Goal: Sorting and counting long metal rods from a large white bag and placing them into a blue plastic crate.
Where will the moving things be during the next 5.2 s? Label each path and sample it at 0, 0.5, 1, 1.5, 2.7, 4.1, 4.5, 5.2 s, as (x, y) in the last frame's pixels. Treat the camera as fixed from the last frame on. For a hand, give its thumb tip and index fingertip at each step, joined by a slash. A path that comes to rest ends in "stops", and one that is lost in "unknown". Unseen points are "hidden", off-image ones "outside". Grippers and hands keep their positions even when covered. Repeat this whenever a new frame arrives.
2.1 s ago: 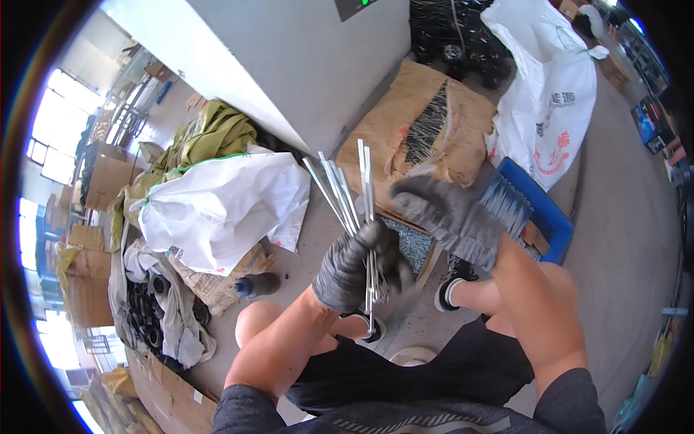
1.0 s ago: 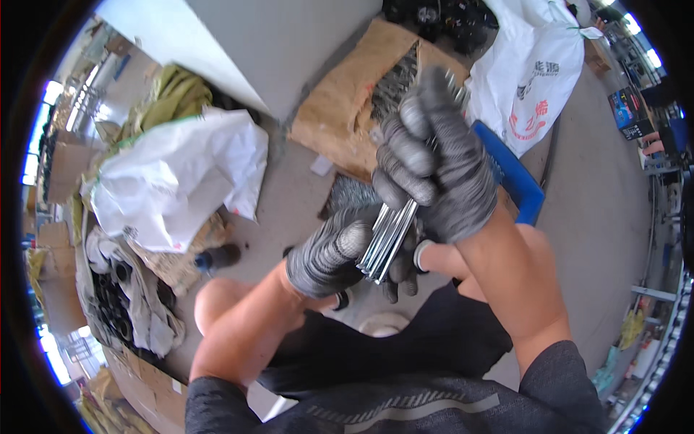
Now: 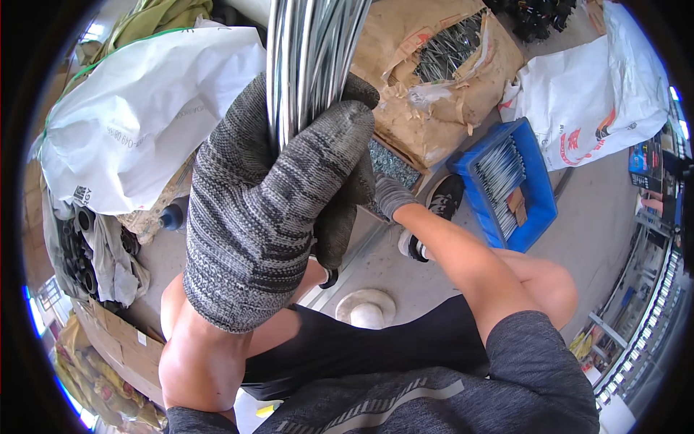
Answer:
bundle of long metal rods: (307, 76) (353, 89) (402, 131) (396, 200) (425, 230) (432, 245) (438, 248) (440, 253)
handful of small metal washers: hidden hidden (431, 196) (571, 255) (562, 248) (581, 283) (596, 307) (593, 293)
left hand: (354, 91)/(353, 97) (369, 131)/(375, 134) (409, 243)/(396, 212) (401, 284)/(379, 256) (426, 316)/(400, 279) (422, 319)/(412, 288) (425, 326)/(417, 294) (428, 331)/(416, 295)
right hand: (381, 195)/(371, 183) (384, 170)/(382, 173) (422, 173)/(416, 190) (600, 199)/(569, 235) (531, 258)/(551, 213) (607, 245)/(574, 249) (625, 273)/(611, 263) (594, 294)/(584, 248)

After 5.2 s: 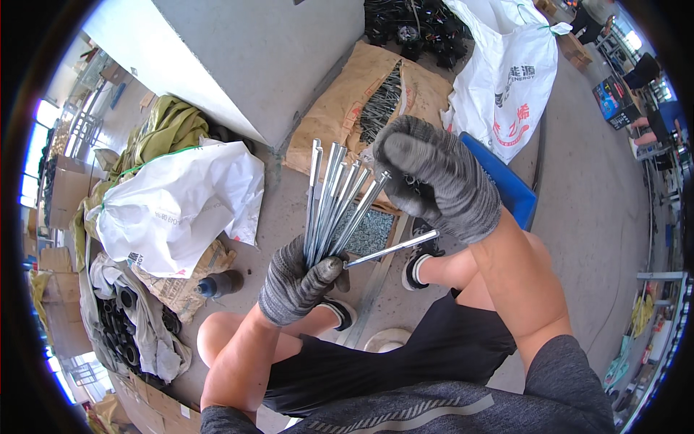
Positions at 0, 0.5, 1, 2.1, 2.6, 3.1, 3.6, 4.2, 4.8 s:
bundle of long metal rods: (333, 217) (333, 216) (332, 216) (331, 220) (337, 227) (342, 228) (338, 228) (335, 228) (348, 235)
left hand: (339, 263)/(342, 256) (335, 262)/(340, 264) (335, 259)/(333, 247) (331, 257)/(335, 243) (335, 266)/(340, 259) (338, 270)/(341, 263) (334, 268)/(339, 263) (330, 267)/(339, 262) (340, 278)/(349, 272)
right hand: (380, 174)/(373, 162) (392, 200)/(371, 151) (404, 166)/(378, 161) (391, 155)/(374, 160) (387, 160)/(376, 167) (385, 164)/(374, 170) (381, 192)/(365, 177) (383, 167)/(374, 162) (393, 182)/(377, 171)

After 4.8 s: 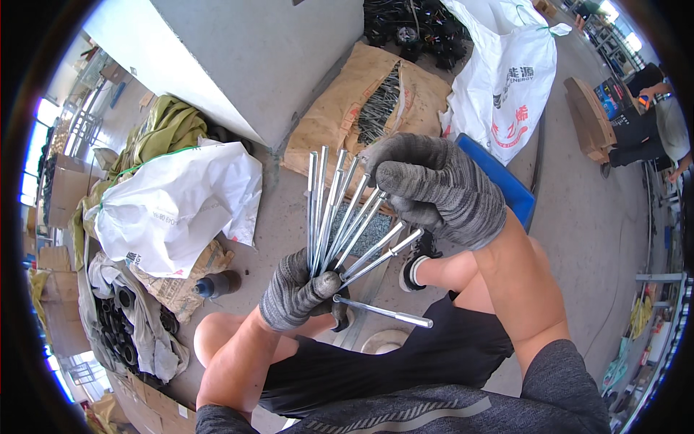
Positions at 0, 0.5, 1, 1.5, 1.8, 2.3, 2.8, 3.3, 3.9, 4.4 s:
bundle of long metal rods: (343, 237) (336, 229) (334, 231) (351, 235) (344, 229) (344, 231) (347, 233) (351, 235) (355, 239) (366, 247)
left hand: (335, 280)/(344, 273) (325, 272)/(335, 272) (324, 270)/(337, 262) (340, 274)/(345, 255) (331, 265)/(333, 240) (331, 264)/(332, 240) (335, 263)/(333, 249) (333, 262)/(340, 251) (332, 262)/(340, 253) (338, 264)/(354, 261)
right hand: (386, 185)/(371, 173) (380, 177)/(365, 169) (374, 216)/(360, 198) (399, 200)/(380, 189) (387, 194)/(369, 176) (407, 156)/(385, 155) (403, 148)/(390, 152) (397, 174)/(377, 170) (396, 173)/(382, 169) (397, 185)/(380, 177)

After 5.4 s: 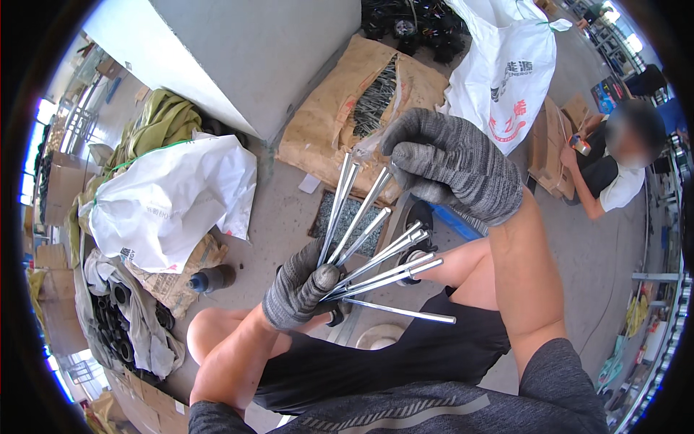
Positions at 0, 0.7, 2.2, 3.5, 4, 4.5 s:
bundle of long metal rods: (360, 252) (357, 255) (364, 261) (373, 276) (378, 279) (373, 274)
left hand: (333, 274)/(348, 262) (330, 278)/(341, 268) (329, 282)/(348, 275) (333, 290)/(349, 295) (336, 284)/(359, 286) (334, 268)/(349, 292)
right hand: (401, 157)/(385, 152) (386, 164)/(367, 162) (398, 183)/(374, 178) (385, 176)/(370, 169) (391, 183)/(369, 183) (406, 156)/(383, 151)

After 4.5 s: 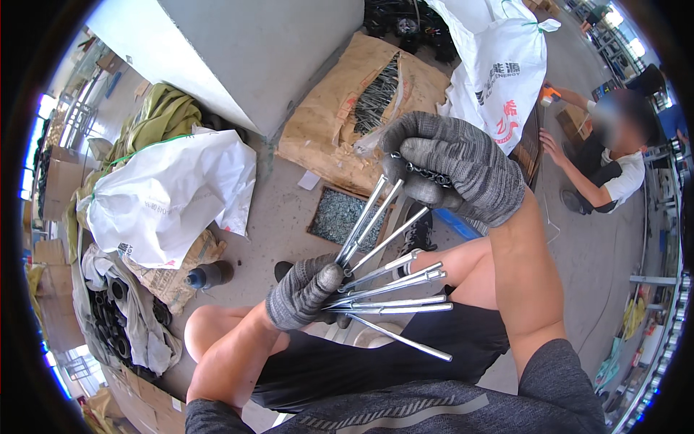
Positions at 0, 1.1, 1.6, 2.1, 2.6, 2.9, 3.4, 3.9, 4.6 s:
bundle of long metal rods: (374, 271) (381, 280) (374, 275) (282, 205) (270, 196) (303, 185) (340, 189) (330, 185) (362, 170)
left hand: (336, 265)/(350, 289) (342, 273)/(356, 301) (334, 268)/(350, 289) (244, 212)/(288, 233) (245, 211)/(288, 217) (289, 218)/(308, 197) (345, 232)/(316, 183) (340, 231)/(322, 194) (354, 242)/(353, 195)
right hand: (410, 153)/(387, 148) (401, 177)/(394, 174) (401, 115)/(409, 149) (345, 190)/(340, 196) (326, 224)/(299, 188) (305, 181)/(297, 128) (376, 151)/(367, 128) (375, 153)/(352, 110) (346, 146)/(341, 161)

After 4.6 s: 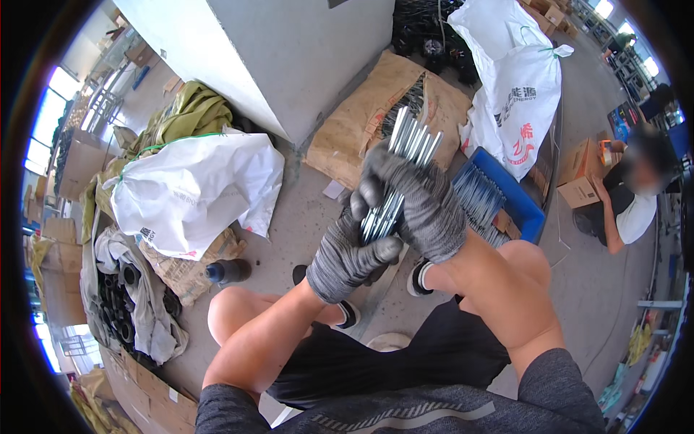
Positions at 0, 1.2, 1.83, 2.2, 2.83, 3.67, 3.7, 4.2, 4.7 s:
bundle of long metal rods: (398, 176) (417, 196) (389, 253) (517, 199) (502, 227) (493, 228) stops
left hand: (386, 239)/(385, 200) (378, 229)/(383, 209) (393, 208)/(387, 218) (371, 191)/(373, 192) (395, 204)/(388, 210) (401, 227)/(392, 231) stops
right hand: (387, 152)/(381, 166) (370, 217)/(345, 202) (384, 283)/(381, 286) (504, 194)/(506, 196) (499, 223)/(511, 222) (489, 229)/(493, 235) (488, 230)/(492, 235) (487, 230)/(493, 232) (492, 225)/(498, 230)

